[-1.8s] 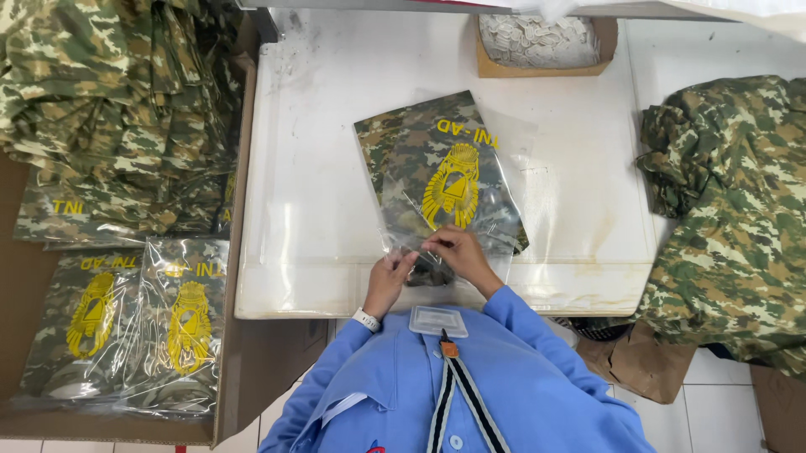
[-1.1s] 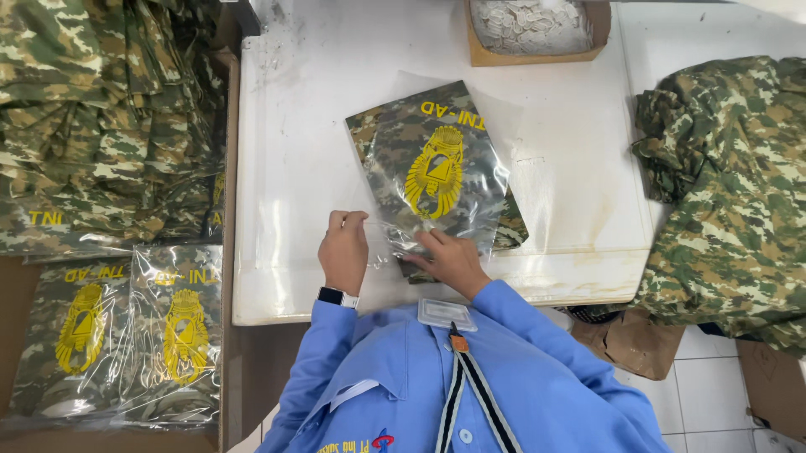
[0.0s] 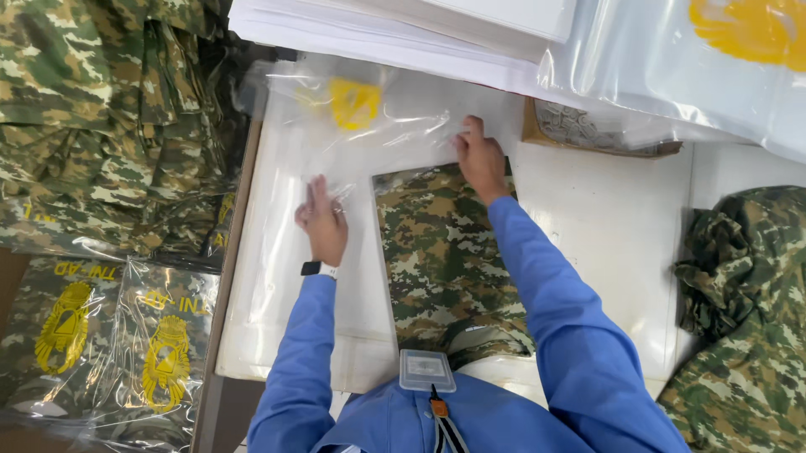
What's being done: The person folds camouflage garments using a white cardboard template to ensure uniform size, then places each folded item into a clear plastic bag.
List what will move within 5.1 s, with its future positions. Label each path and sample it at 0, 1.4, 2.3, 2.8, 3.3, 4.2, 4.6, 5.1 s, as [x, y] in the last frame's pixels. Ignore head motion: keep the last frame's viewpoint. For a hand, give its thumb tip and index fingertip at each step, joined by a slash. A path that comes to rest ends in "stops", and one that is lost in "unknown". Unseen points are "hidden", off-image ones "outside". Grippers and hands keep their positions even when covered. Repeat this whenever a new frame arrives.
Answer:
clear plastic bag with yellow emblem: [359, 116] [459, 126] [453, 134] [423, 131] [430, 125] [430, 288] [409, 259] [413, 291]
folded camouflage shirt: [451, 258] [451, 258] [457, 271] [458, 259] [426, 255] [430, 285] [410, 248] [414, 277]
left hand: [335, 206]/[319, 178] [390, 185]/[384, 180] [381, 185]/[373, 177] [378, 216]/[379, 207] [353, 187]/[356, 189] [357, 398]/[350, 381] [327, 368]/[334, 349] [342, 373]/[342, 363]
right hand: [457, 138]/[466, 123] [533, 202]/[529, 204] [379, 258]/[387, 257] [402, 231]/[386, 221] [455, 217]/[500, 195] [482, 418]/[478, 411] [481, 378]/[484, 379] [450, 318]/[460, 298]

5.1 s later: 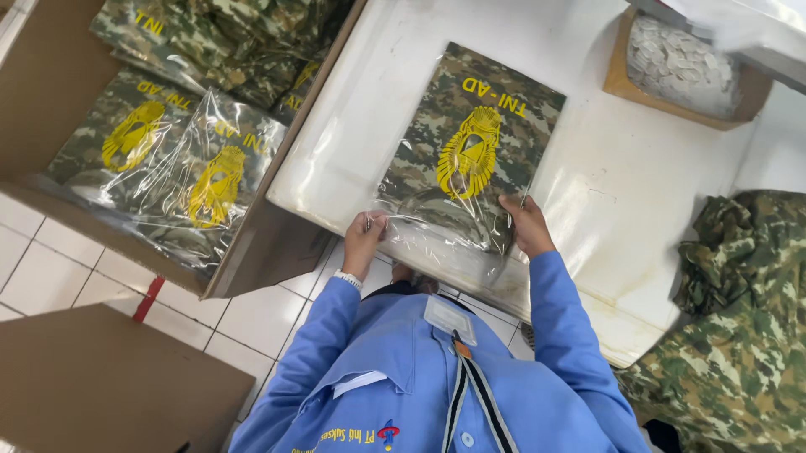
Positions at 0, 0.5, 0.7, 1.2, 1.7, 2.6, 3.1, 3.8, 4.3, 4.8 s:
clear plastic bag with yellow emblem: [469, 161] [377, 205] [303, 198] [120, 182] [84, 146] hidden hidden hidden [134, 142] [134, 142]
folded camouflage shirt: [474, 148] [385, 194] [318, 188] [134, 177] [94, 143] hidden hidden hidden [132, 141] [132, 141]
camouflage T-shirt: [743, 340] [743, 340] hidden hidden hidden [803, 380] outside [657, 280] [530, 252] [579, 274]
left hand: [384, 216]/[384, 213] [352, 250]/[343, 245] [262, 243]/[253, 234] [97, 232]/[68, 230] [73, 185]/[41, 150] [358, 154]/[352, 130] [539, 255]/[542, 230] [565, 169]/[555, 168] [423, 166]/[409, 163] [531, 283]/[536, 274]
right hand: [495, 194]/[505, 188] [411, 253]/[416, 241] [392, 220]/[389, 219] [393, 202]/[386, 206] [392, 203]/[388, 207] [674, 331]/[704, 339] [780, 311]/[777, 319] [609, 279]/[611, 255] [617, 258]/[626, 243] [548, 239]/[529, 237]

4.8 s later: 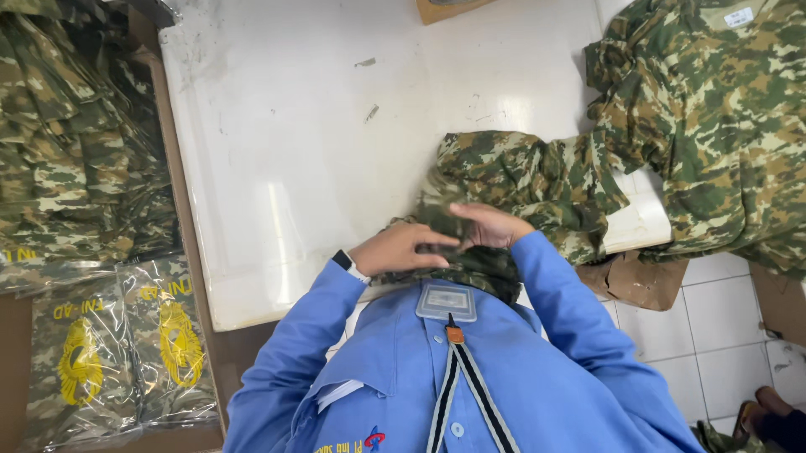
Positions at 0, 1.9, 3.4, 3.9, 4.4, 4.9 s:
camouflage T-shirt: [504, 208] [386, 202] [362, 209] [359, 186] [362, 154] [361, 172]
right hand: [448, 204]/[434, 211] [413, 324]/[393, 288] [537, 189]/[544, 183] [487, 95]/[500, 72] [485, 38]/[504, 16] [498, 198]/[516, 173]

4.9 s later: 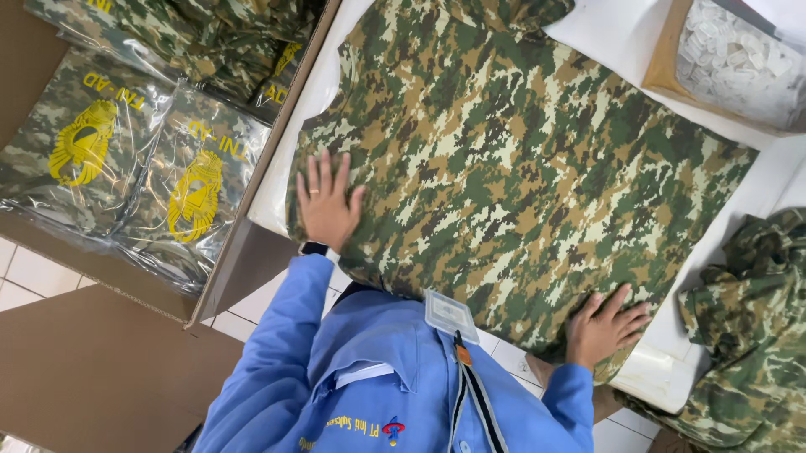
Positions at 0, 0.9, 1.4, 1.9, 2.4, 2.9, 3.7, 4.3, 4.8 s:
white cardboard sheet: hidden hidden hidden outside outside outside outside [574, 94] [427, 147]
left hand: [362, 185]/[347, 152] [282, 196]/[271, 201] [329, 127]/[321, 100] outside outside outside outside [418, 220]/[422, 189] [310, 205]/[282, 177]
right hand: [596, 293]/[628, 284] [627, 347]/[622, 355] [623, 333]/[639, 330] [555, 268]/[572, 254] [539, 262]/[554, 248] [539, 260]/[554, 247] [589, 230]/[581, 226] [628, 199]/[663, 184] [493, 186]/[505, 175]

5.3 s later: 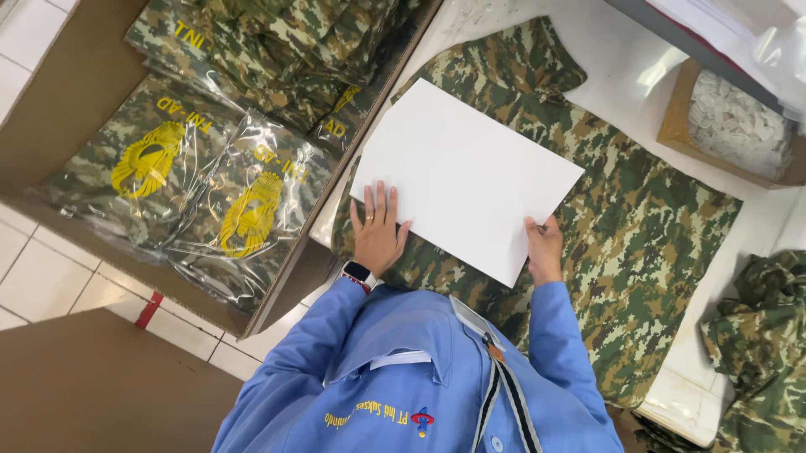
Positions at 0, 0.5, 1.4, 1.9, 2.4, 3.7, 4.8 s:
camouflage T-shirt: [560, 233] [560, 233] [549, 221] [523, 253] [533, 245] [528, 244] [517, 263]
white cardboard sheet: [466, 180] [460, 179] [433, 202] stops
left hand: [409, 221]/[396, 188] [409, 226]/[396, 187] [487, 39]/[474, 36] [413, 137]/[418, 134] [408, 149]/[415, 142] [437, 212]/[426, 209] [353, 313]/[344, 316]
right hand: [530, 216]/[538, 210] [545, 210]/[545, 222] [745, 194]/[739, 189] [678, 315]/[693, 299] [506, 145]/[524, 121] [656, 343]/[670, 343] [626, 434]/[635, 431]

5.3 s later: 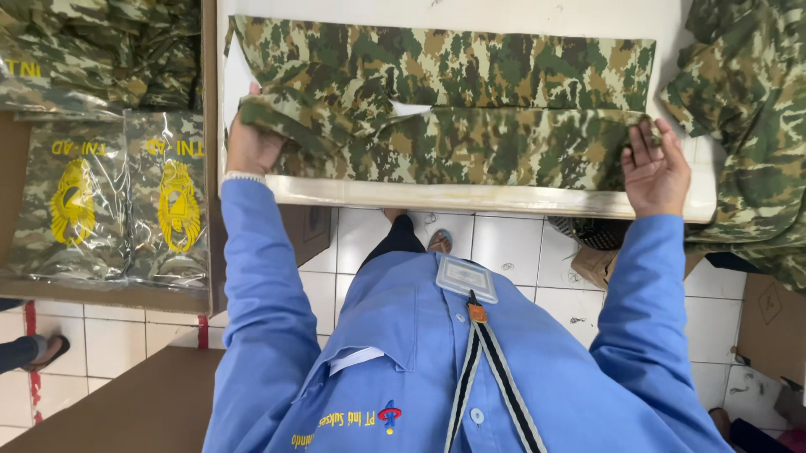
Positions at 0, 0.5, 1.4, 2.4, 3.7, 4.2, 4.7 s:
camouflage T-shirt: [441, 107] [426, 94] [393, 97] [405, 88] [398, 70] [366, 89] [364, 86]
left hand: [259, 91]/[277, 99] [250, 8]/[263, 13] [249, 112]/[239, 112] [263, 93]/[246, 87] [259, 90]/[243, 87] [260, 102]/[242, 98] [258, 97]/[242, 95]
right hand: [662, 136]/[659, 125] [587, 91]/[631, 66] [312, 27]/[316, 11] [280, 53]/[282, 53] outside outside outside

